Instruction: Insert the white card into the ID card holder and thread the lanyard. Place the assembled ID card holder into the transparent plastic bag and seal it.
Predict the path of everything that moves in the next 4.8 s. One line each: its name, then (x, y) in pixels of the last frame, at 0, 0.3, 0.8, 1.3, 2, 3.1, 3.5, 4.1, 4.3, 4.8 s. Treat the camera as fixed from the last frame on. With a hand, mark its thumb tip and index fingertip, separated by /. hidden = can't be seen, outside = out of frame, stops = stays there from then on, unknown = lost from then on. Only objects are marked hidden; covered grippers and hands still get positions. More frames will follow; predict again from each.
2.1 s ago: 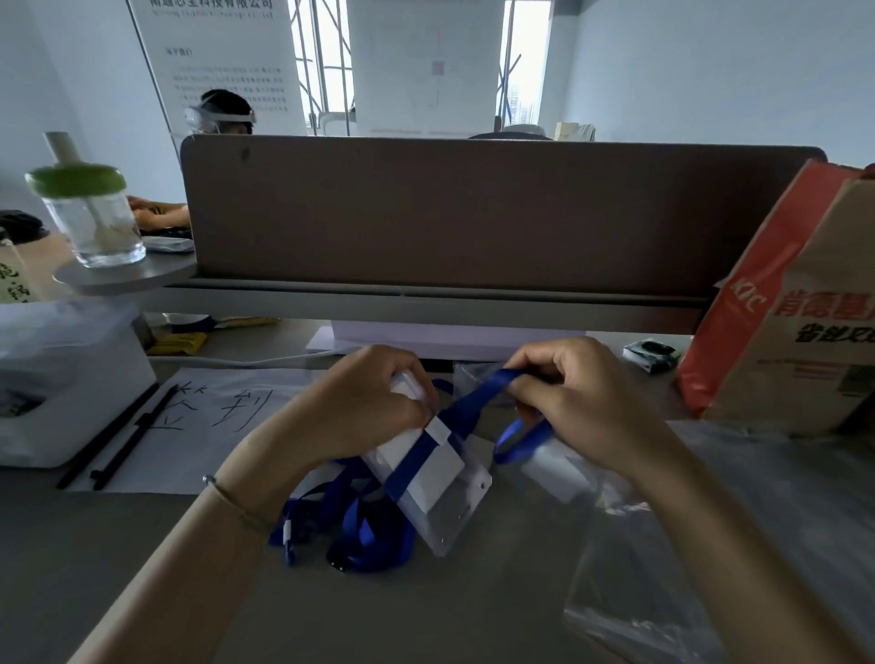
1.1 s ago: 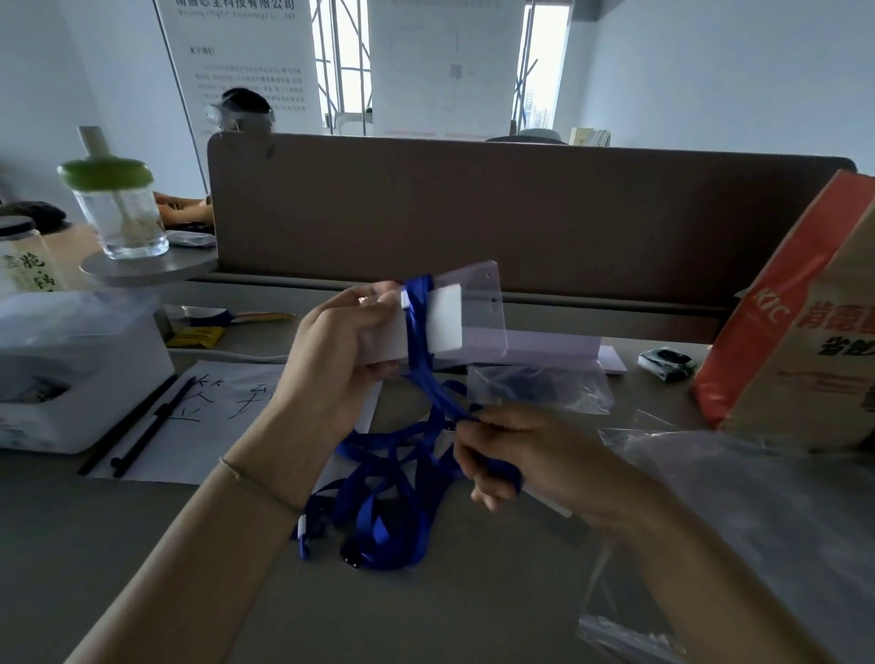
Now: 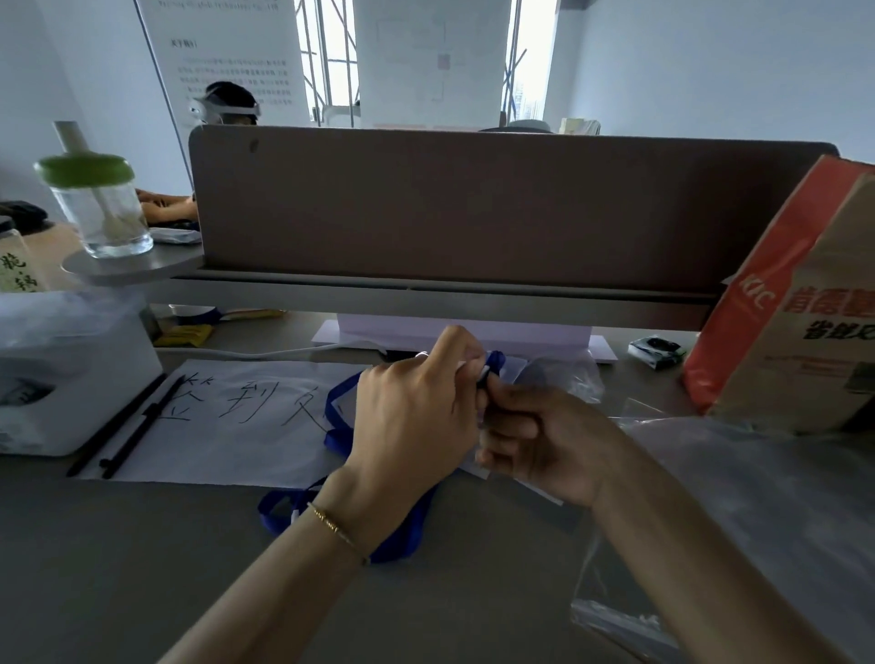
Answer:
clear ID holder with white card: (500, 370) (512, 348) (687, 406) outside outside outside hidden hidden hidden hidden
blue lanyard: (491, 367) (498, 348) (643, 387) outside outside outside outside hidden hidden outside
transparent zip bag: (745, 534) (745, 534) (745, 534) (745, 534) outside outside outside outside outside (728, 646)
left hand: (458, 360)/(466, 362) (472, 345)/(472, 351) (561, 421)/(576, 428) (642, 608)/(645, 593) outside (644, 541)/(666, 553) (662, 349)/(656, 353) (655, 368)/(649, 373) (670, 295)/(701, 321) (510, 305)/(531, 348)
right hand: (481, 380)/(475, 403) (476, 360)/(438, 398) (622, 395)/(631, 371) outside outside outside outside outside outside outside

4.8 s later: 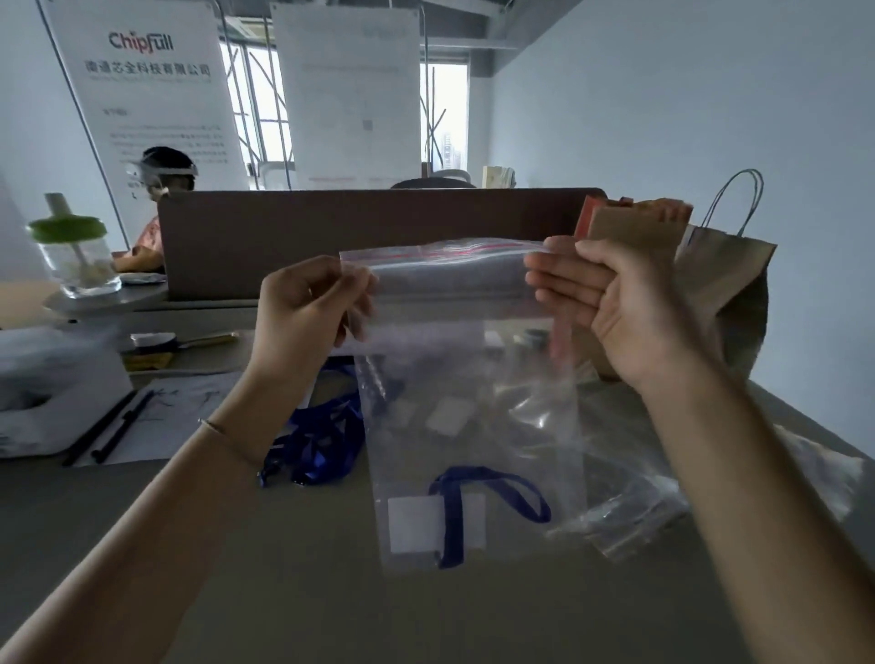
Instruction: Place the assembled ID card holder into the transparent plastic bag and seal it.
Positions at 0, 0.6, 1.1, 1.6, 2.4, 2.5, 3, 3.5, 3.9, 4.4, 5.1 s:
clear ID holder with white card: (435, 523) (423, 462) (423, 462) (423, 462) (423, 432) (424, 427) (425, 425) (419, 437) (419, 448) (421, 466) (418, 486)
blue lanyard: (468, 490) (441, 491) (441, 491) (441, 491) (457, 457) (457, 453) (458, 446) (448, 446) (447, 448) (448, 455) (442, 460)
transparent zip bag: (465, 404) (447, 442) (454, 475) (466, 488) (459, 459) (460, 454) (459, 446) (451, 444) (449, 440) stops
left hand: (363, 272)/(374, 290) (440, 441)/(447, 435) (446, 452)/(450, 427) (419, 409)/(432, 387) (410, 360)/(412, 350) (416, 362)/(415, 346) (423, 364)/(425, 343) (414, 348)/(414, 345) (408, 346)/(414, 341) (401, 343)/(405, 340) (386, 338)/(389, 336)
right hand: (578, 253)/(546, 250) (465, 456)/(450, 455) (455, 465)/(447, 447) (430, 412)/(442, 377) (427, 374)/(423, 350) (423, 368)/(418, 357) (422, 363)/(419, 364) (428, 350)/(427, 351) (437, 347)/(440, 350) (454, 346)/(457, 345) (475, 343)/(475, 340)

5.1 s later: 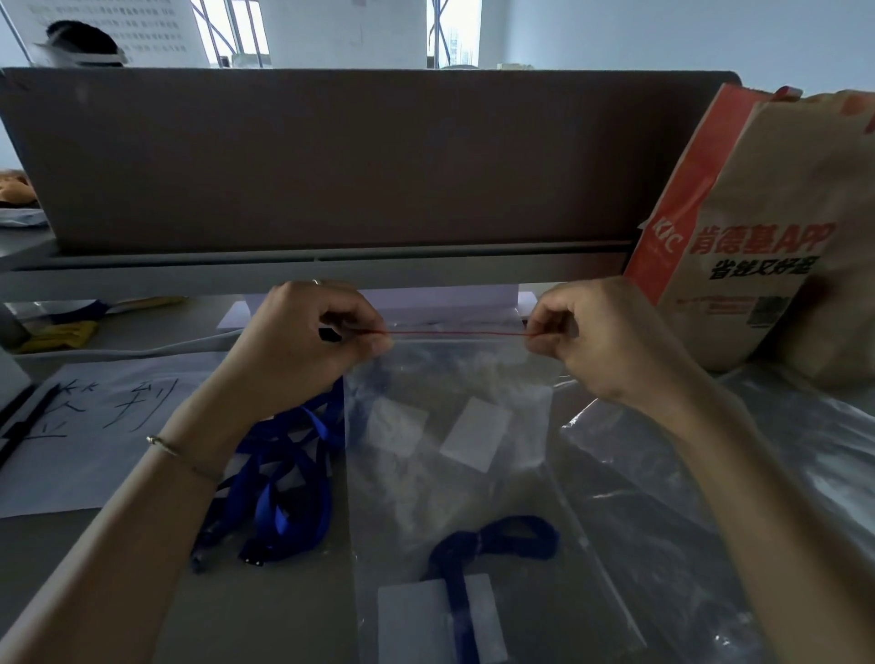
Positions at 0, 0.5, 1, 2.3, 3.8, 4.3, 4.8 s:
clear ID holder with white card: (440, 622) (439, 621) (439, 614) (416, 512) (439, 446) (411, 382) (437, 327)
blue lanyard: (476, 552) (474, 550) (479, 570) (437, 520) (467, 434) (441, 365) (455, 314)
transparent zip bag: (472, 493) (471, 494) (481, 517) (470, 471) (483, 448) (459, 382) (454, 326)
left hand: (383, 339)/(388, 338) (378, 341)/(385, 338) (393, 344)/(412, 319) (388, 423)/(406, 420) (419, 407)/(418, 396) (369, 377)/(377, 389) (395, 326)/(396, 339)
right hand: (526, 343)/(527, 340) (537, 343)/(537, 343) (542, 338)/(535, 333) (460, 535)/(434, 490) (483, 434)/(483, 431) (523, 383)/(525, 340) (531, 311)/(515, 307)

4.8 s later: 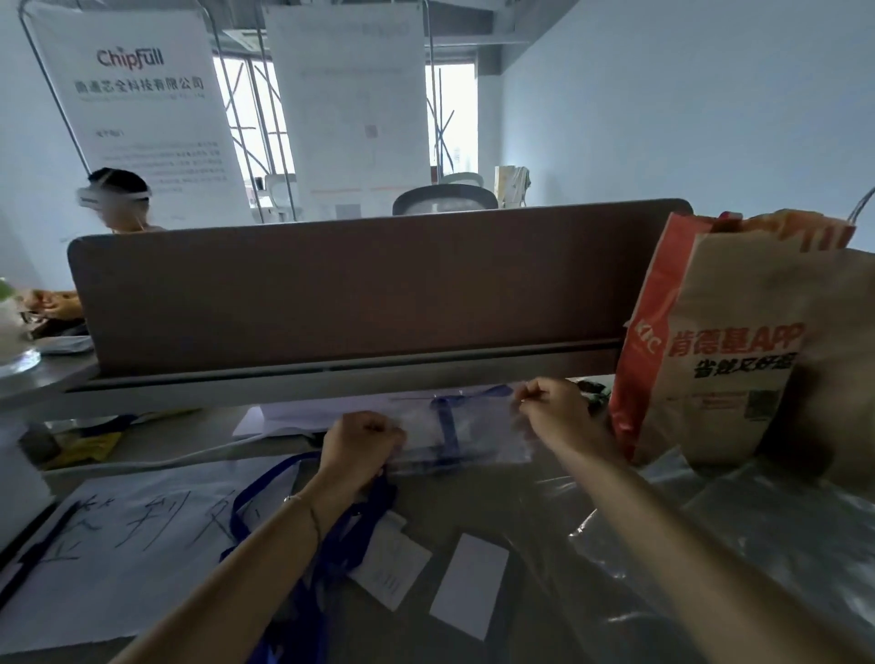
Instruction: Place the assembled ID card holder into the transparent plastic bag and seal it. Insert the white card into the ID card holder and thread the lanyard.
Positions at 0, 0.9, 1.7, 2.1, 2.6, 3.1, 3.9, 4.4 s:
clear ID holder with white card: (470, 585) (472, 630) (390, 663) (132, 603) (67, 579) (122, 586) (292, 553) (280, 549)
blue lanyard: hidden outside outside outside outside (329, 589) (430, 547) (414, 579)
blue lanyard: (298, 623) (298, 623) (298, 623) (298, 623) (299, 649) outside outside outside
left hand: (398, 432)/(398, 444) (486, 564)/(453, 558) (430, 588)/(414, 535) (223, 537)/(223, 514) (142, 543)/(168, 495) (209, 542)/(227, 499) (328, 540)/(342, 512) (339, 514)/(358, 467)
right hand: (528, 411)/(511, 408) (522, 525)/(498, 495) (519, 554)/(498, 519) (347, 601)/(329, 592) outside (321, 529)/(349, 564) (424, 451)/(400, 462) (401, 483)/(364, 492)

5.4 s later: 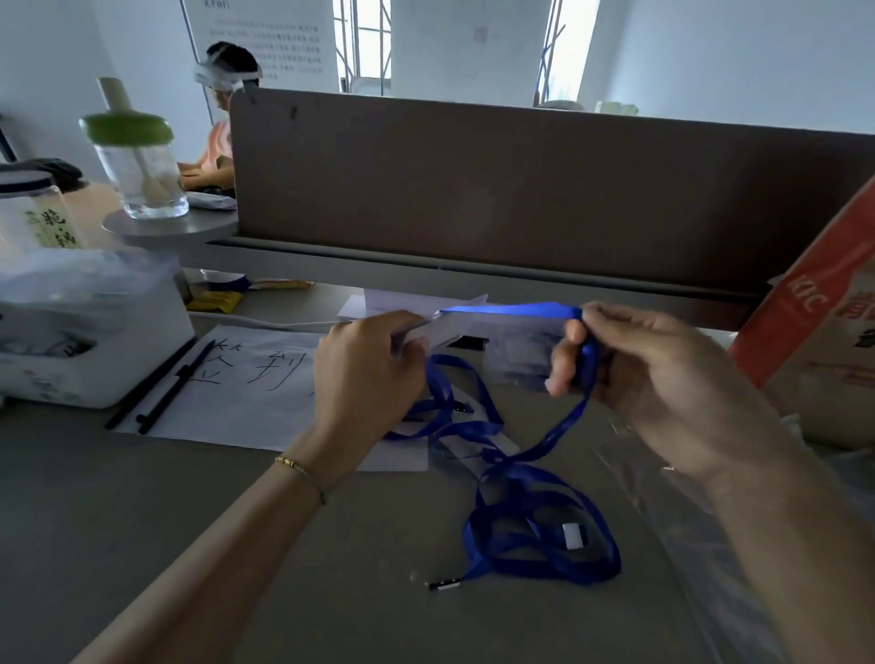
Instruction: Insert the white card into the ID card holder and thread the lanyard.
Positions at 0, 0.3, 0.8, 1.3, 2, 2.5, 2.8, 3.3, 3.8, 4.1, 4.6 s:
clear ID holder with white card: (435, 329) (384, 292) (507, 332) (446, 298) (481, 318) (503, 487) (480, 458) (441, 327) (480, 347) (499, 466) (499, 454)
blue lanyard: (581, 363) (685, 288) (501, 413) (484, 357) (493, 356) (497, 476) (491, 439) (453, 339) (475, 355) (490, 464) (503, 450)
left hand: (412, 336)/(429, 324) (361, 303)/(370, 284) (453, 338)/(474, 329) (428, 312)/(427, 312) (462, 341)/(474, 317) (471, 460)/(513, 451) (478, 446)/(487, 426) (423, 337)/(430, 319) (454, 359)/(482, 333) (477, 436)/(512, 424) (488, 438)/(507, 412)
right hand: (586, 315)/(573, 347) (678, 267)/(654, 334) (517, 339)/(476, 366) (490, 361)/(486, 407) (494, 391)/(501, 429) (509, 403)/(523, 445) (510, 372)/(544, 422) (493, 387)/(506, 434) (503, 420)/(515, 450) (523, 431)/(516, 446) (515, 395)/(527, 412)

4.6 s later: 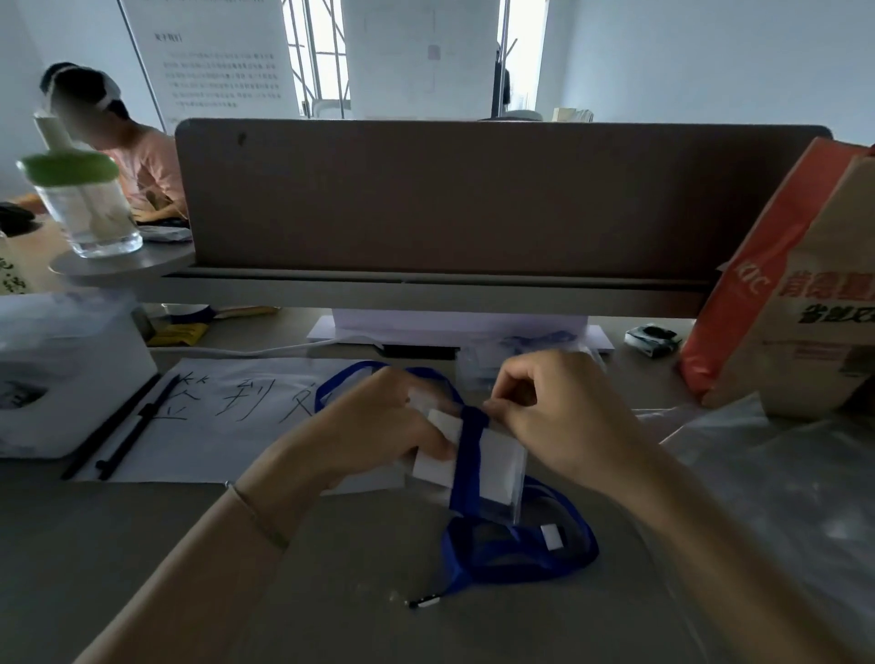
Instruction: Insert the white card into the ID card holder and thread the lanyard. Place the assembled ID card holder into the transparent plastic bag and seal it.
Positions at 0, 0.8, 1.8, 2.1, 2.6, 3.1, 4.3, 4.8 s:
clear ID holder with white card: (469, 463) (483, 419) outside outside outside outside outside outside
blue lanyard: (469, 459) (490, 417) outside outside outside outside outside outside
transparent zip bag: (779, 500) (779, 500) outside outside outside outside outside outside
left hand: (456, 448)/(473, 420) (472, 413)/(483, 404) outside outside outside outside outside outside
right hand: (479, 402)/(492, 418) (489, 383)/(489, 387) outside outside outside outside outside outside

